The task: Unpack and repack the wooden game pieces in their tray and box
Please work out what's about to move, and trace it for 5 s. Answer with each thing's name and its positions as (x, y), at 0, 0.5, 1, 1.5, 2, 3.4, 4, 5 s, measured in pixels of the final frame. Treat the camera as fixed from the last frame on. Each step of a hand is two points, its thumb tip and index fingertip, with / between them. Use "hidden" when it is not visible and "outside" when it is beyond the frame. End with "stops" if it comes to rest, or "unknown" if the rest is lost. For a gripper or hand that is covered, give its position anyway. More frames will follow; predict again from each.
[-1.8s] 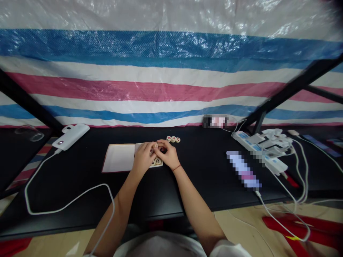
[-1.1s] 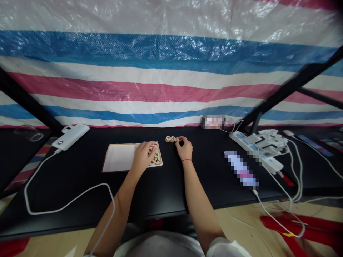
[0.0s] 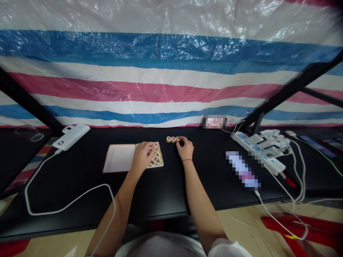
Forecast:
round wooden game piece: hidden hidden hidden hidden (159, 142) (182, 141) hidden hidden
round wooden game piece: hidden hidden hidden hidden hidden (148, 151) (183, 140) (183, 139)
left hand: (153, 147)/(154, 145) (146, 147)/(145, 149) (153, 146)/(152, 150) (156, 144)/(154, 147) (159, 143)/(158, 141) (152, 151)/(152, 140) (151, 149)/(152, 142) (139, 145)/(142, 146)
right hand: (178, 142)/(178, 139) (160, 145)/(158, 144) (159, 145)/(156, 145) (161, 146)/(157, 146) (160, 147)/(158, 142) (151, 154)/(147, 149) (185, 140)/(186, 139) (177, 141)/(176, 138)

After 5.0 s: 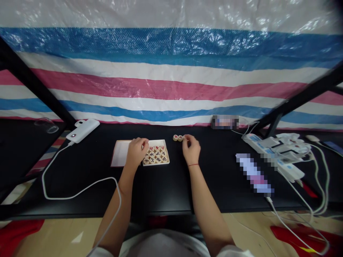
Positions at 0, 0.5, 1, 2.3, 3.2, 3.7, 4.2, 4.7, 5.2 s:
round wooden game piece: hidden hidden hidden (149, 138) (180, 142) (177, 145) (176, 143) stops
left hand: (146, 141)/(149, 143) (146, 145)/(146, 148) (146, 147)/(146, 149) (152, 138)/(148, 135) (161, 148)/(161, 139) (154, 144)/(157, 140) (152, 145)/(154, 144) (153, 147)/(152, 150) (154, 145)/(153, 142)
right hand: (185, 139)/(183, 136) (164, 144)/(163, 148) (163, 145)/(162, 147) (177, 143)/(177, 141) (178, 144)/(179, 140) (178, 147)/(178, 146) (176, 145)/(178, 144) (161, 149)/(161, 141) (159, 152)/(160, 143)

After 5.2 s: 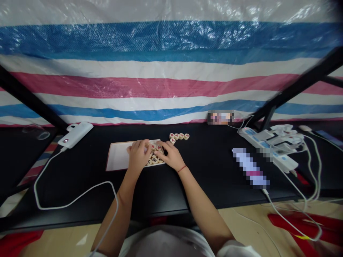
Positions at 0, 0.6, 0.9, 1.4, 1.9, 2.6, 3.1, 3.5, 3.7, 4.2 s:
round wooden game piece: hidden hidden hidden hidden hidden hidden (170, 140) (185, 141) stops
round wooden game piece: hidden hidden hidden hidden hidden hidden (153, 141) (150, 140) (155, 144) (162, 149)
left hand: (149, 146)/(149, 142) (153, 145)/(155, 142) (152, 146)/(155, 145) (151, 146)/(154, 145) (150, 145)/(151, 144) (154, 146)/(153, 146) (153, 142)/(152, 139) (152, 144)/(150, 137) (157, 148)/(155, 142) (160, 152)/(161, 148)
right hand: (155, 153)/(155, 144) (179, 139)/(180, 135) (179, 143)/(179, 139) (179, 145)/(178, 140) (173, 141)/(171, 138) (161, 146)/(159, 142) (171, 143)/(170, 138) (186, 143)/(185, 142) (184, 142)/(182, 140) (162, 151)/(161, 147)

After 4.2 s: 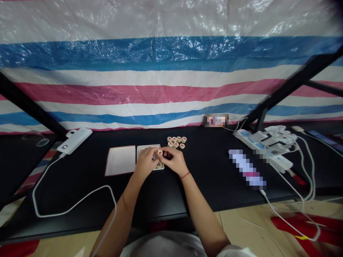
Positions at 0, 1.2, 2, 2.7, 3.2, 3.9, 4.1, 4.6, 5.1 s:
round wooden game piece: (160, 152) (182, 144) stops
round wooden game piece: hidden hidden hidden (146, 143) (160, 151) (186, 144) stops
left hand: (158, 155)/(159, 152) (155, 152)/(156, 146) (159, 150)/(158, 152) (148, 145)/(146, 139) (160, 154)/(162, 151) (158, 153)/(160, 146) (158, 153)/(160, 146) (145, 149)/(149, 148) (142, 159)/(143, 161)
right hand: (160, 155)/(159, 150) (181, 147)/(182, 144) (165, 150)/(159, 148) (188, 146)/(189, 143) (159, 155)/(159, 151) (185, 147)/(186, 145) (185, 147)/(186, 143) (179, 144)/(175, 142) (159, 150)/(160, 156)

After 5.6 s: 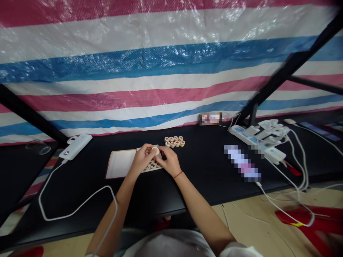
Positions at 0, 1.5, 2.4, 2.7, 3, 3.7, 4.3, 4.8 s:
round wooden game piece: hidden hidden hidden hidden (152, 157) (174, 151) hidden hidden
round wooden game piece: hidden hidden hidden hidden hidden (147, 150) (176, 149) (175, 149)
left hand: (155, 150)/(153, 149) (158, 158)/(157, 147) (144, 157)/(145, 160) (146, 160)/(146, 162) (152, 156)/(151, 155) (149, 154)/(148, 148) (156, 158)/(155, 152) (151, 156)/(153, 151)
right hand: (155, 155)/(155, 149) (170, 152)/(169, 148) (158, 155)/(157, 154) (156, 156)/(157, 159) (153, 162)/(153, 155) (173, 152)/(173, 150) (175, 151)/(176, 147) (176, 153)/(175, 150)

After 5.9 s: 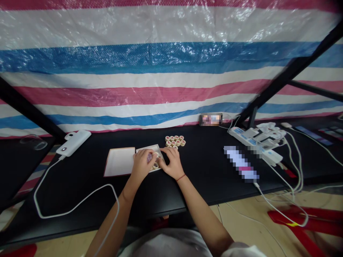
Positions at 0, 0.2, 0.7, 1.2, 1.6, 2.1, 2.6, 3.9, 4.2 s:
round wooden game piece: (156, 154) (160, 156) (181, 150) hidden hidden hidden hidden hidden hidden
round wooden game piece: hidden hidden (151, 149) (167, 151) (181, 149) stops
round wooden game piece: hidden hidden hidden hidden hidden hidden hidden (160, 155) (183, 146)
left hand: (154, 155)/(154, 154) (158, 157)/(159, 155) (151, 152)/(151, 146) (160, 160)/(161, 152) (159, 159)/(157, 154) (158, 158)/(157, 156) (157, 158)/(157, 156) (160, 154)/(159, 154) (154, 151)/(153, 148)
right hand: (160, 157)/(158, 151) (159, 158)/(157, 152) (182, 150)/(181, 148) (168, 153)/(168, 149) (180, 151)/(182, 148) (180, 150)/(182, 147) (180, 149)/(181, 146) (161, 158)/(160, 154) (182, 148)/(184, 145)

